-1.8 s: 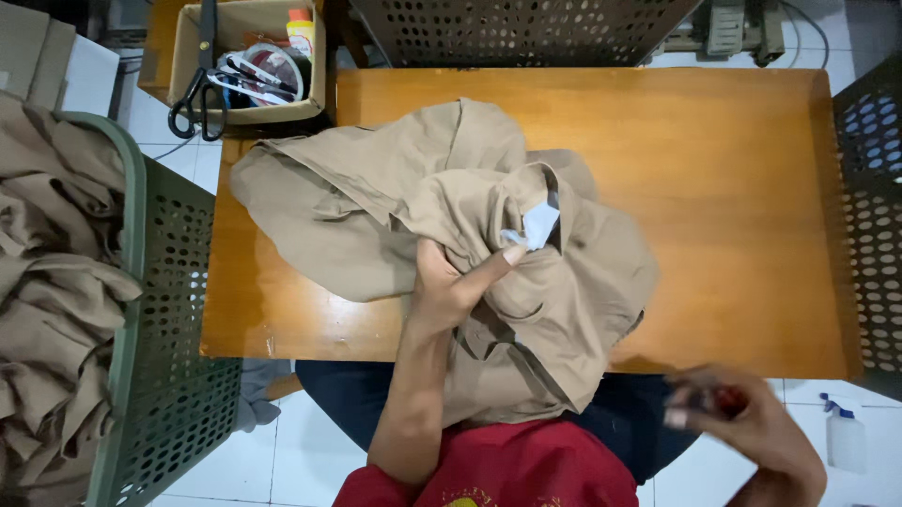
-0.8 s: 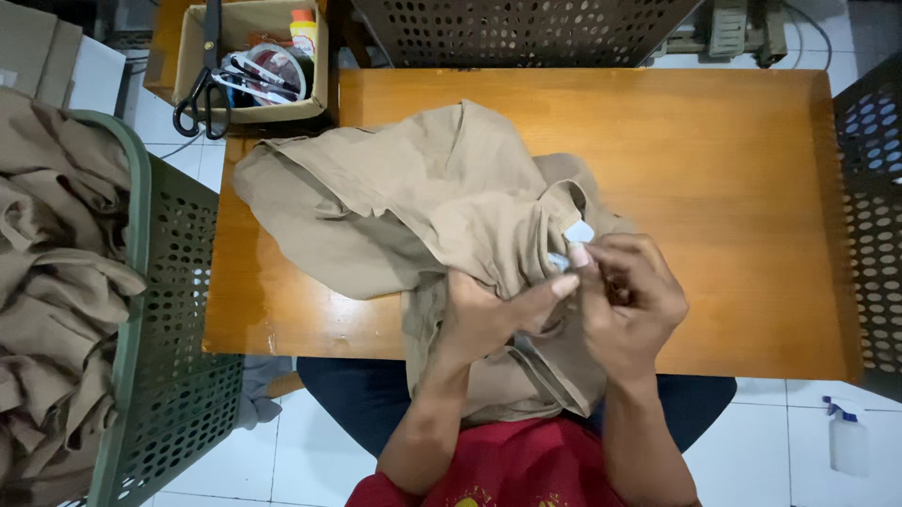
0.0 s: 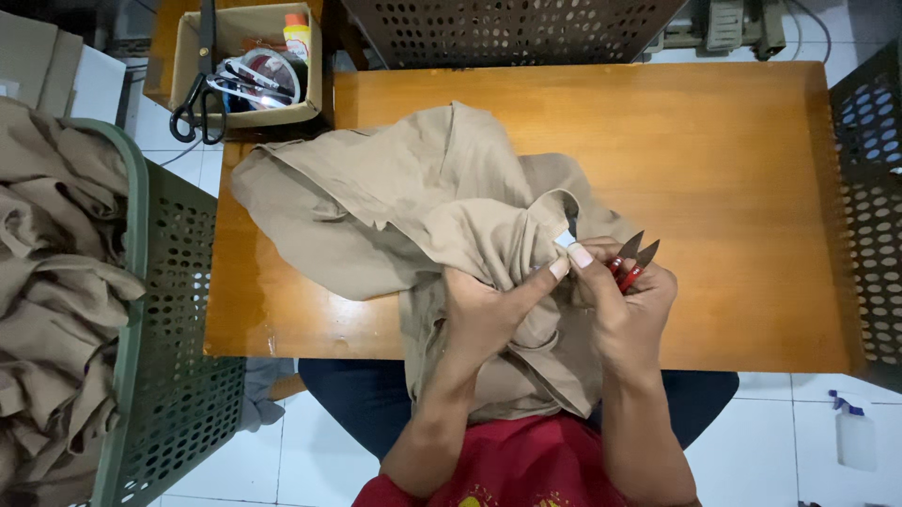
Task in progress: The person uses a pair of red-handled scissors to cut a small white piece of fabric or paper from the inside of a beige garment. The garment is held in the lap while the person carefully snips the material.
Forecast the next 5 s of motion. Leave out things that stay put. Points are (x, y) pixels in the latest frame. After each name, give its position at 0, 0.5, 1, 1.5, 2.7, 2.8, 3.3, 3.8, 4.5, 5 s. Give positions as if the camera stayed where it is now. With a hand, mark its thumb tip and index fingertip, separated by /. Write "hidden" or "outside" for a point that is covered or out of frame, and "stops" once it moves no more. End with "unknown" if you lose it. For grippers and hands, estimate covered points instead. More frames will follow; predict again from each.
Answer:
red-handled thread snips: (629, 268) (631, 276) (604, 286) (600, 281) (606, 281) (605, 279) (599, 287) (622, 293) (658, 348) (625, 302)
left hand: (569, 269)/(541, 234) (549, 265)/(519, 229) (553, 273)/(509, 226) (565, 269)/(527, 235) (542, 284)/(502, 231) (540, 282)/(496, 225) (535, 272)/(504, 223) (527, 270)/(505, 229) (532, 267)/(499, 226) (546, 292)/(510, 257)
right hand: (575, 252)/(576, 261) (589, 249)/(583, 248) (592, 276)/(582, 251) (589, 269)/(575, 250) (565, 270)/(574, 239) (564, 259)/(564, 237) (561, 244)/(566, 239) (577, 261)/(583, 251) (601, 366)/(633, 376) (574, 287)/(583, 261)

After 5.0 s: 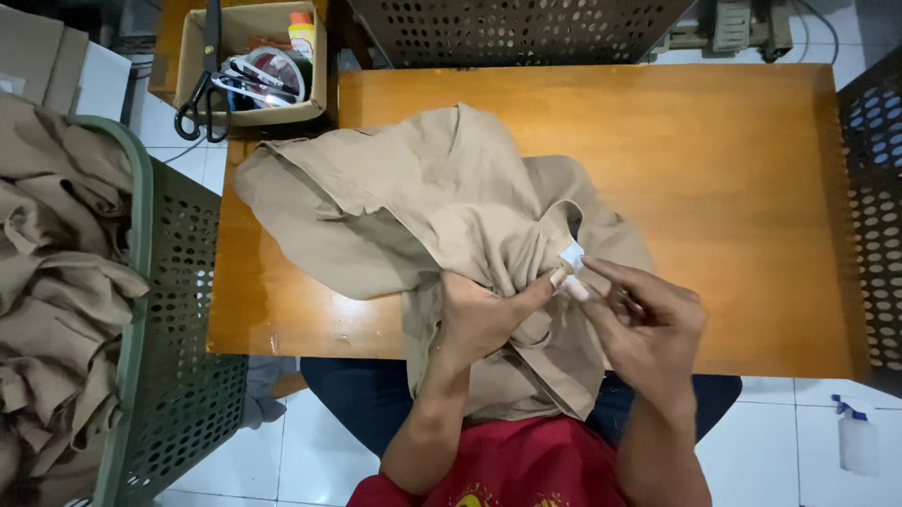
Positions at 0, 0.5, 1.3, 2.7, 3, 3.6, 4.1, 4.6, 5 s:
red-handled thread snips: (629, 304) (629, 298) (603, 301) (600, 295) (598, 290) (597, 292) (620, 289) (601, 285) (598, 288)
left hand: (549, 293)/(513, 257) (561, 284)/(525, 256) (568, 262)/(505, 244) (562, 283)/(528, 242) (564, 281)/(521, 244) (561, 278)/(526, 238) (544, 286)/(514, 245) (553, 280)/(525, 243) (551, 291)/(512, 241)
right hand: (577, 288)/(587, 263) (590, 262)/(586, 261) (599, 286)/(590, 261) (592, 278)/(572, 262) (592, 278)/(576, 259) (591, 281)/(575, 260) (618, 282)/(594, 260) (595, 273)/(580, 254) (588, 276)/(570, 262)

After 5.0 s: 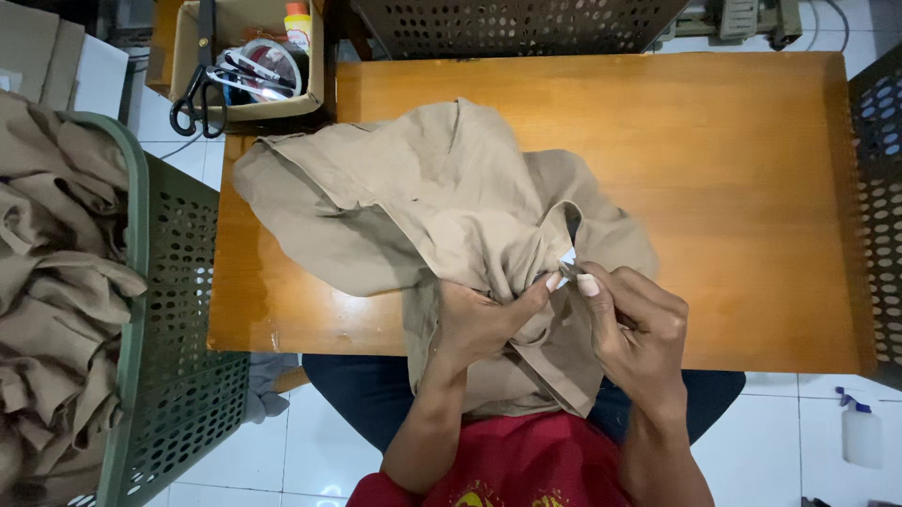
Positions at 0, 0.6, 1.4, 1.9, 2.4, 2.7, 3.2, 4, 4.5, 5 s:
red-handled thread snips: (600, 287) (599, 286) (601, 287) (601, 289) (600, 290) (599, 290) (605, 288) (610, 278) (614, 266) (633, 300)
left hand: (553, 289)/(513, 239) (562, 276)/(528, 251) (567, 284)/(531, 248) (566, 277)/(529, 245) (551, 288)/(516, 236) (551, 287)/(522, 240) (548, 276)/(522, 244) (529, 255)/(503, 215) (516, 264)/(486, 214) (500, 244)/(456, 227)
right hand: (591, 275)/(572, 261) (591, 273)/(572, 259) (593, 273)/(569, 268) (591, 274)/(566, 269) (591, 274)/(571, 262) (593, 274)/(572, 264) (593, 272)/(569, 262) (555, 263)/(572, 245) (579, 242)/(588, 227) (597, 257)/(607, 265)

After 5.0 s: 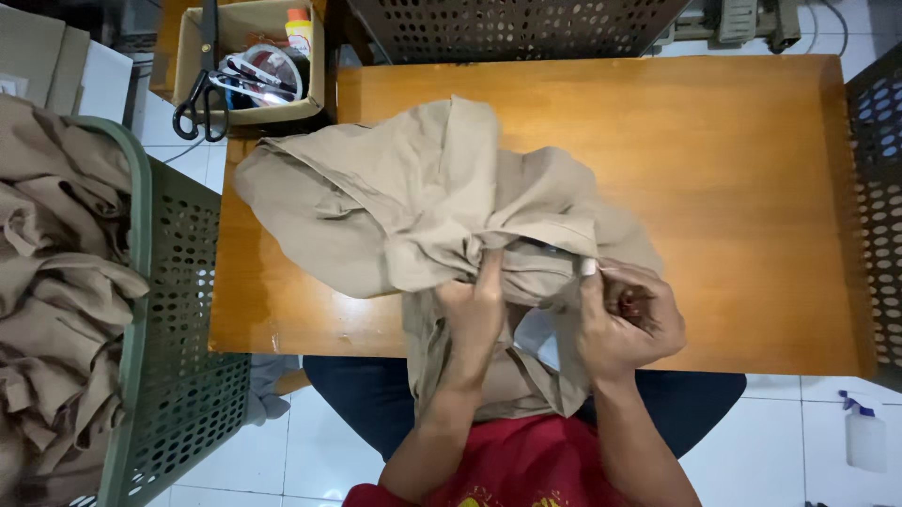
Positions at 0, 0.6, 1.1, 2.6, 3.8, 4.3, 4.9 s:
beige trousers: (465, 235) (467, 242) (464, 242) (466, 241) (466, 240) (462, 243) (475, 220)
red-handled thread snips: (630, 301) (657, 308) (646, 314) (629, 305) (545, 338) (578, 285) (632, 311)
left hand: (498, 246)/(454, 229) (544, 317)/(544, 309) (531, 325)/(522, 349) (564, 291)/(534, 247) (471, 283)/(455, 252) (421, 231)/(417, 213) (386, 104)/(383, 62)
right hand: (593, 259)/(604, 266) (606, 269)/(625, 293) (616, 284)/(629, 300) (619, 275)/(619, 287) (520, 336)/(514, 309) (535, 265)/(537, 247) (588, 279)/(633, 248)

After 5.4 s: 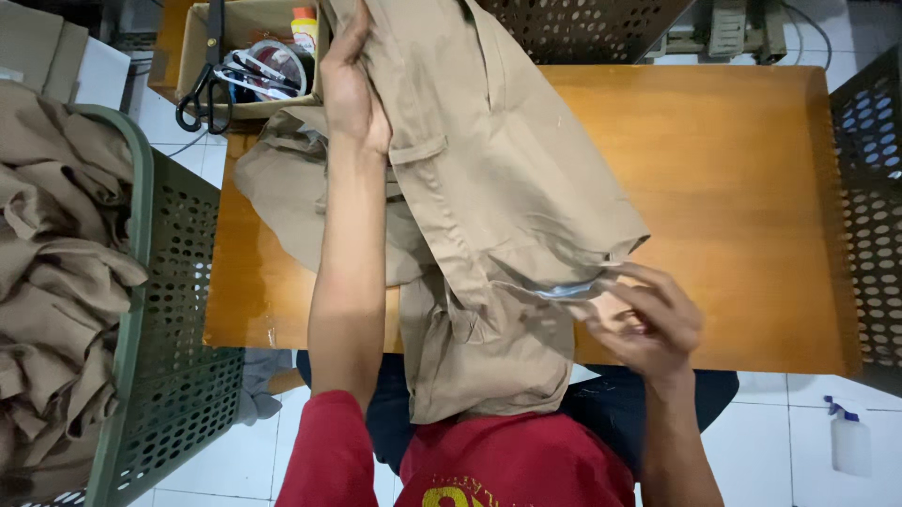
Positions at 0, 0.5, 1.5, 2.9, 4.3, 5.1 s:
beige trousers: (476, 208) (461, 231) (468, 216) stops
red-handled thread snips: (637, 324) (614, 300) (576, 322) (570, 311) (645, 392) (572, 280)
left hand: (359, 9)/outside (393, 187)/(423, 172) (480, 246)/(485, 226) (474, 182)/(451, 142) (437, 131)/(426, 103) (467, 218)/(456, 184)
right hand: (581, 306)/(606, 283) (577, 283)/(583, 284) (532, 304)/(541, 294) (515, 296)/(529, 269) (602, 406)/(621, 412) (551, 267)/(543, 264)

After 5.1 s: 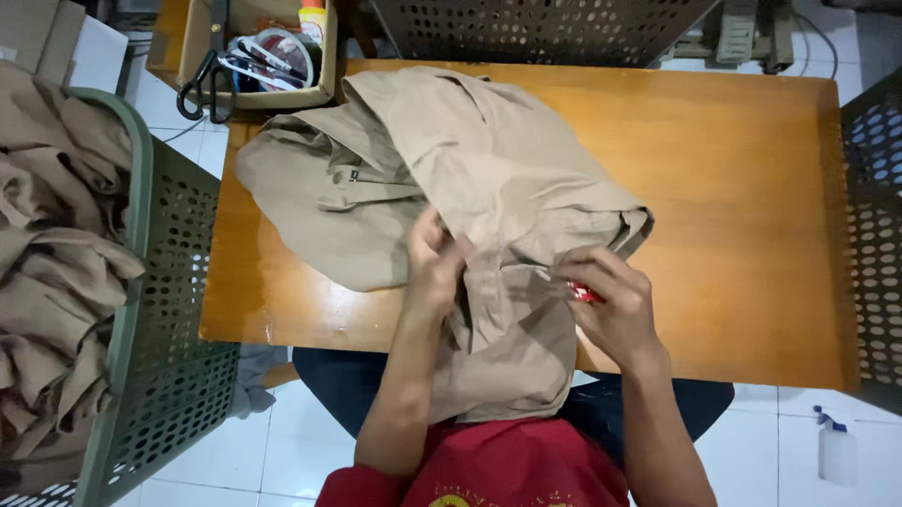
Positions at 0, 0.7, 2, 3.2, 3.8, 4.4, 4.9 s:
beige trousers: (472, 225) (476, 228) (469, 228) (463, 235) stops
red-handled thread snips: (579, 292) (577, 305) (560, 385) (533, 280) (549, 264) (565, 287) (607, 314)
left hand: (475, 224)/(464, 188) (522, 273)/(523, 275) (480, 274)/(484, 265) (492, 279)/(499, 266) (477, 285)/(482, 299) (487, 272)/(488, 291) (419, 249)/(409, 226)
right hand: (558, 277)/(551, 274) (554, 287)/(554, 279) (529, 359)/(533, 354) (527, 264)/(501, 257) (518, 249)/(512, 252) (525, 271)/(518, 273) (558, 322)/(553, 294)

